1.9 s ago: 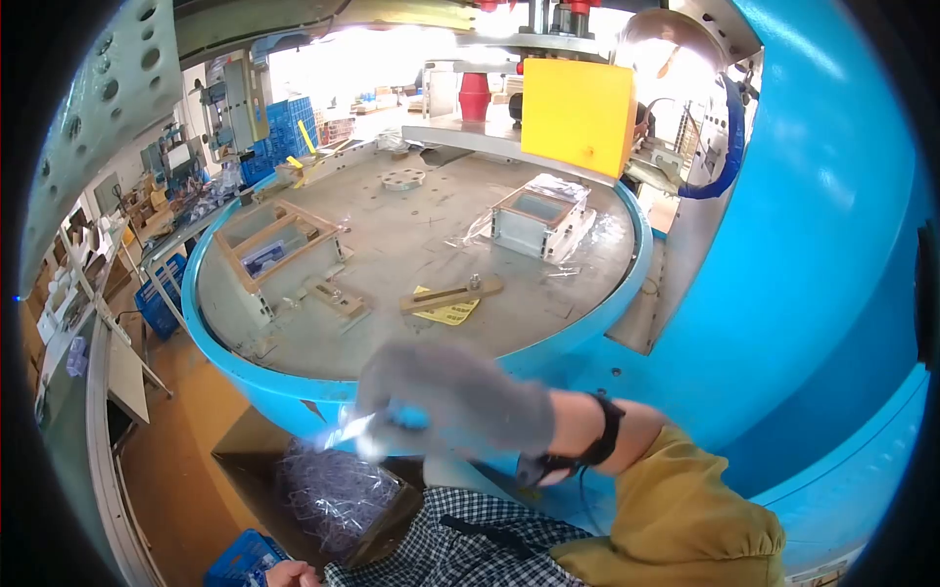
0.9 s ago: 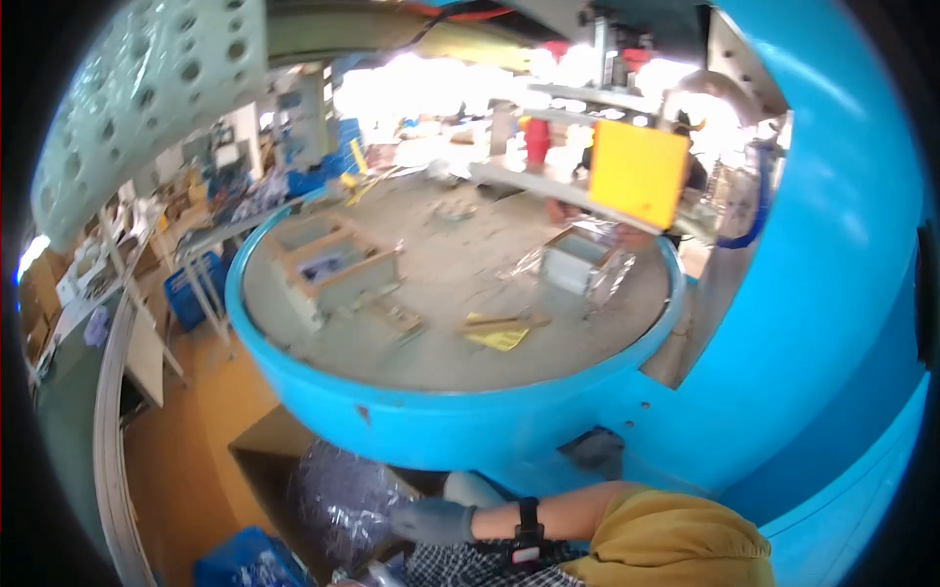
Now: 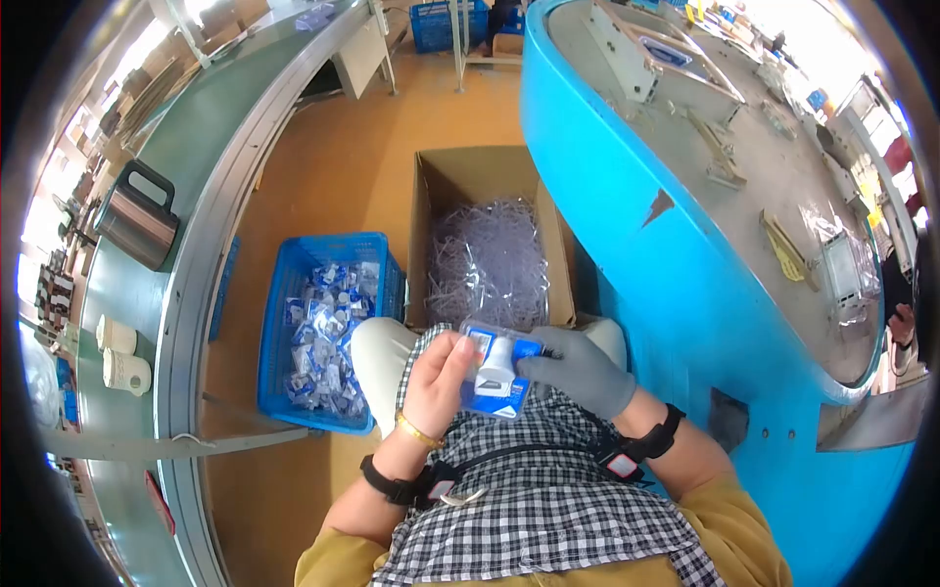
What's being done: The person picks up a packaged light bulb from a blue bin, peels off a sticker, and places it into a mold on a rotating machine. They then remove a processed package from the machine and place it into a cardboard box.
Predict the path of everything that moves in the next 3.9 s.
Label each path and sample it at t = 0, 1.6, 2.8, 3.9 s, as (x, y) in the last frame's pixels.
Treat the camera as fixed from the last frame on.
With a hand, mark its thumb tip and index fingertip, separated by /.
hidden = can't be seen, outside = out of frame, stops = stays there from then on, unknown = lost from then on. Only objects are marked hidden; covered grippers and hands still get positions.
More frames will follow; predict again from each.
left hand: (464, 345)/(475, 359) (394, 346)/(385, 352) (409, 337)/(403, 343) unknown
right hand: (522, 368)/(511, 357) (811, 316)/(820, 306) (784, 291)/(786, 296) unknown

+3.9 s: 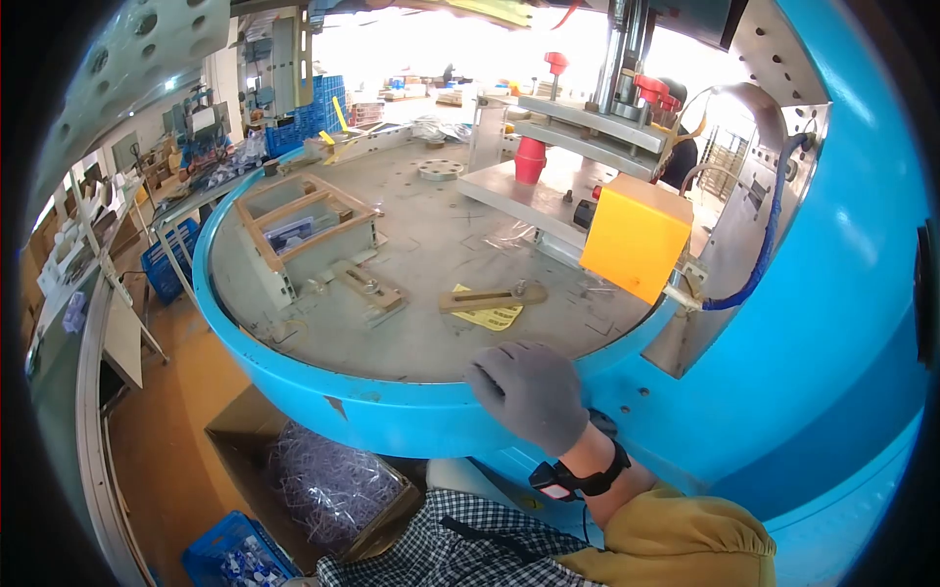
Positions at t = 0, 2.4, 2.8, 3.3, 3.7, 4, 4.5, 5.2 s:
blue light bulb blister pack: hidden hidden (456, 281) (457, 307) stops
blue light bulb blister pack: hidden hidden (579, 189) (503, 208) (385, 244) (286, 527) (361, 562) (378, 579)

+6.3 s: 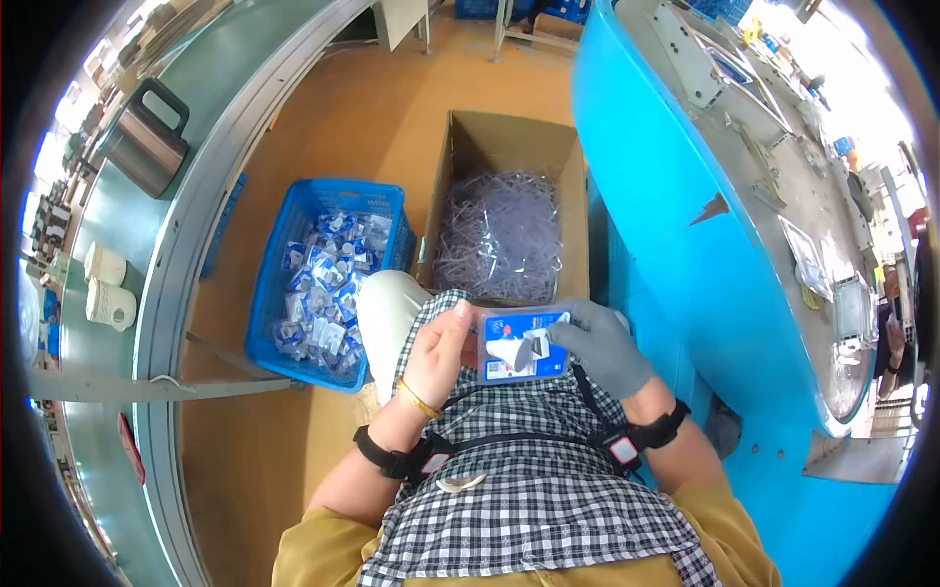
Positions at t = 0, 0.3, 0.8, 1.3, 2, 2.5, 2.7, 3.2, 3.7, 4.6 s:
blue light bulb blister pack: (806, 258) (806, 258) (806, 258) (806, 258) (618, 372) (590, 393) (577, 413) (546, 373) (509, 341) (349, 289)
blue light bulb blister pack: (524, 346) (552, 346) (508, 326) hidden hidden hidden hidden hidden hidden hidden
clear plastic trim strip: hidden hidden hidden hidden hidden hidden (586, 331) (535, 323) (578, 320) hidden
left hand: (462, 309)/(487, 326) (509, 338)/(495, 348) (460, 338)/(457, 346) (336, 316)/(330, 312) (577, 351)/(589, 345) (561, 352)/(568, 348) (547, 330)/(552, 330) (556, 373)/(557, 355) (479, 344)/(473, 333) (382, 313)/(379, 309)
right hand: (550, 330)/(541, 323) (576, 337)/(567, 329) (617, 335)/(615, 323) (834, 301)/(845, 285) (690, 348)/(678, 341) (643, 352)/(622, 349) (617, 383)/(595, 379) (574, 356)/(577, 349) (585, 331)/(590, 336) (634, 306)/(633, 287)

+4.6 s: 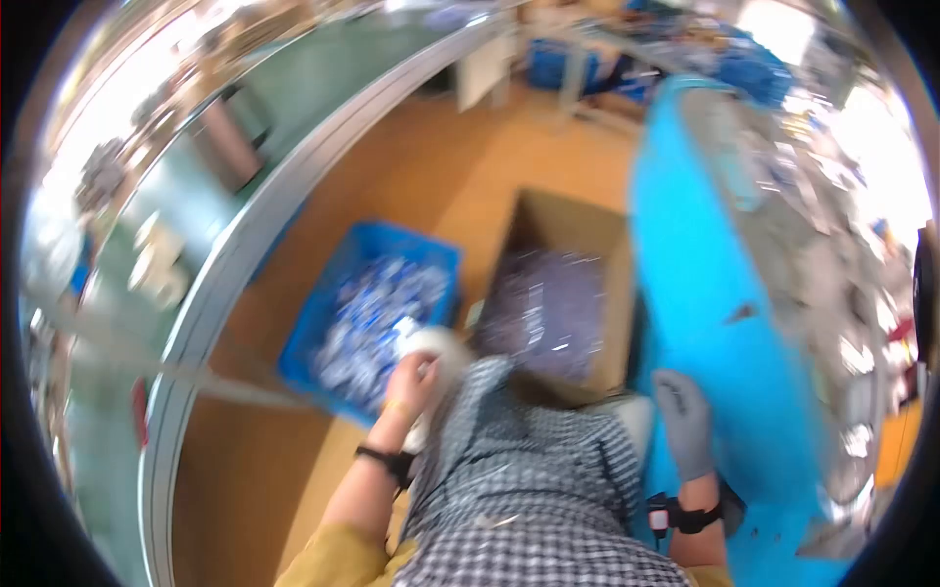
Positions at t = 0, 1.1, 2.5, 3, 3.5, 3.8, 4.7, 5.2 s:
blue light bulb blister pack: hidden hidden hidden hidden hidden hidden (807, 290) (615, 390)
left hand: (435, 365)/(431, 361) (487, 367)/(481, 364) unknown
right hand: (664, 392)/(665, 376) (806, 398)/(804, 408) unknown

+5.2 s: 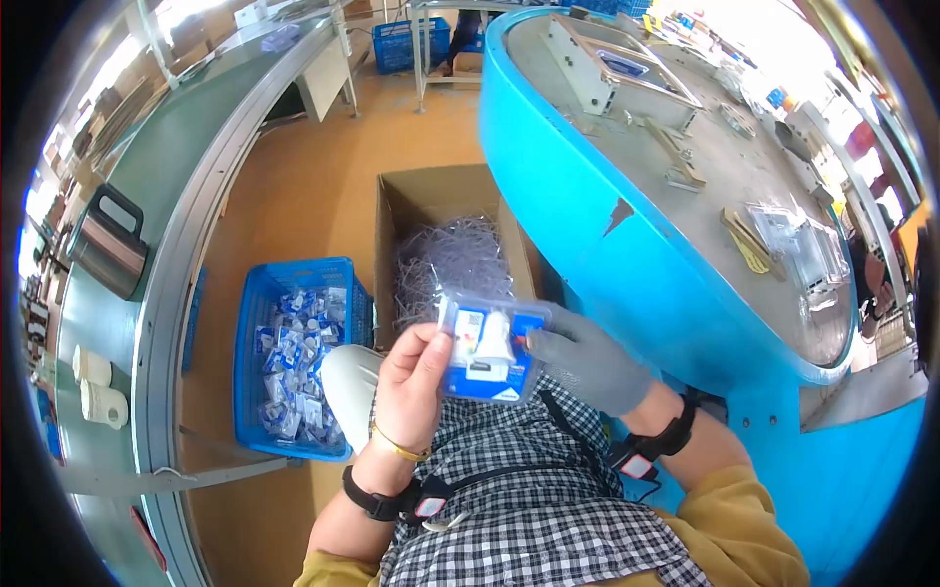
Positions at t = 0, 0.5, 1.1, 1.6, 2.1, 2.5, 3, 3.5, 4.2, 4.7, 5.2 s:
blue light bulb blister pack: (489, 349) (508, 376) (436, 383) (400, 386) hidden hidden hidden hidden hidden hidden hidden
blue light bulb blister pack: (775, 235) (775, 235) (775, 235) (775, 235) (775, 235) (773, 215) (770, 197) (500, 367) (475, 380) (421, 391) (430, 388)
clear plastic trim strip: hidden (478, 339) (434, 319) (410, 308) hidden hidden hidden hidden hidden hidden hidden
left hand: (442, 340)/(448, 338) (440, 354)/(436, 344) (435, 388)/(426, 382) (398, 393)/(390, 386) (279, 428)/(274, 420) (321, 386)/(316, 382) (352, 379)/(347, 369) (414, 376)/(413, 363) (475, 414)/(470, 406) (374, 395)/(377, 396) (382, 389)/(388, 391)
right hand: (529, 333)/(505, 317) (519, 364)/(514, 358) (485, 328)/(489, 330) (430, 331)/(438, 332) (487, 280)/(487, 282) (767, 196)/(758, 180) (787, 230)/(787, 223) (549, 380)/(543, 357) (496, 360)/(505, 360) (523, 312)/(526, 319) (474, 351)/(460, 351)

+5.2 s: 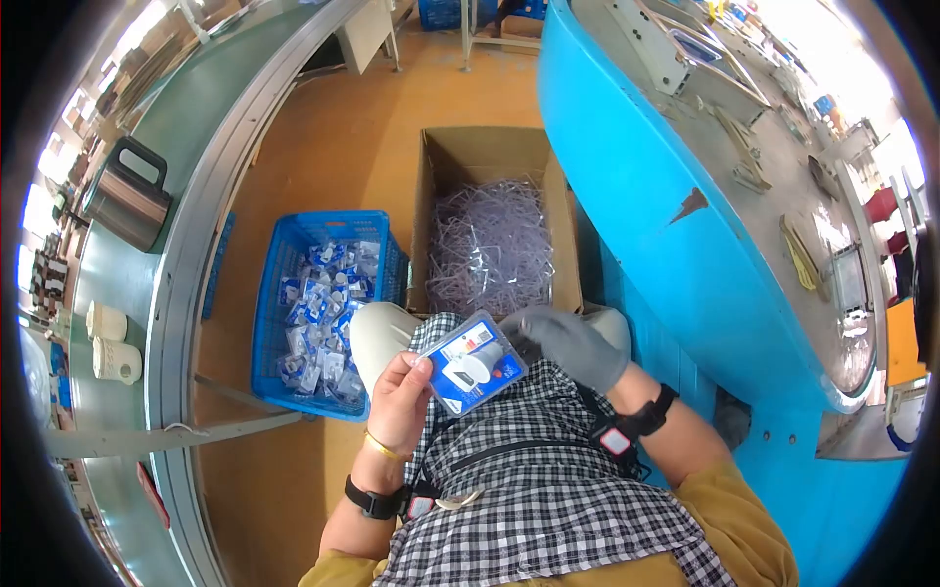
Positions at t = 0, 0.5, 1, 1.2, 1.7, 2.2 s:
blue light bulb blister pack: (472, 362) (514, 379) (518, 406) (516, 410) (523, 387) (523, 369)
left hand: (421, 361)/(426, 363) (459, 366)/(460, 377) (509, 363)/(495, 377) (514, 365)/(500, 384) (472, 345)/(472, 371) (485, 374)/(488, 383)
right hand: (523, 328)/(507, 326) (542, 363)/(529, 360) (540, 382)/(526, 382) (539, 384)/(523, 384) (546, 361)/(534, 369) (549, 346)/(532, 344)

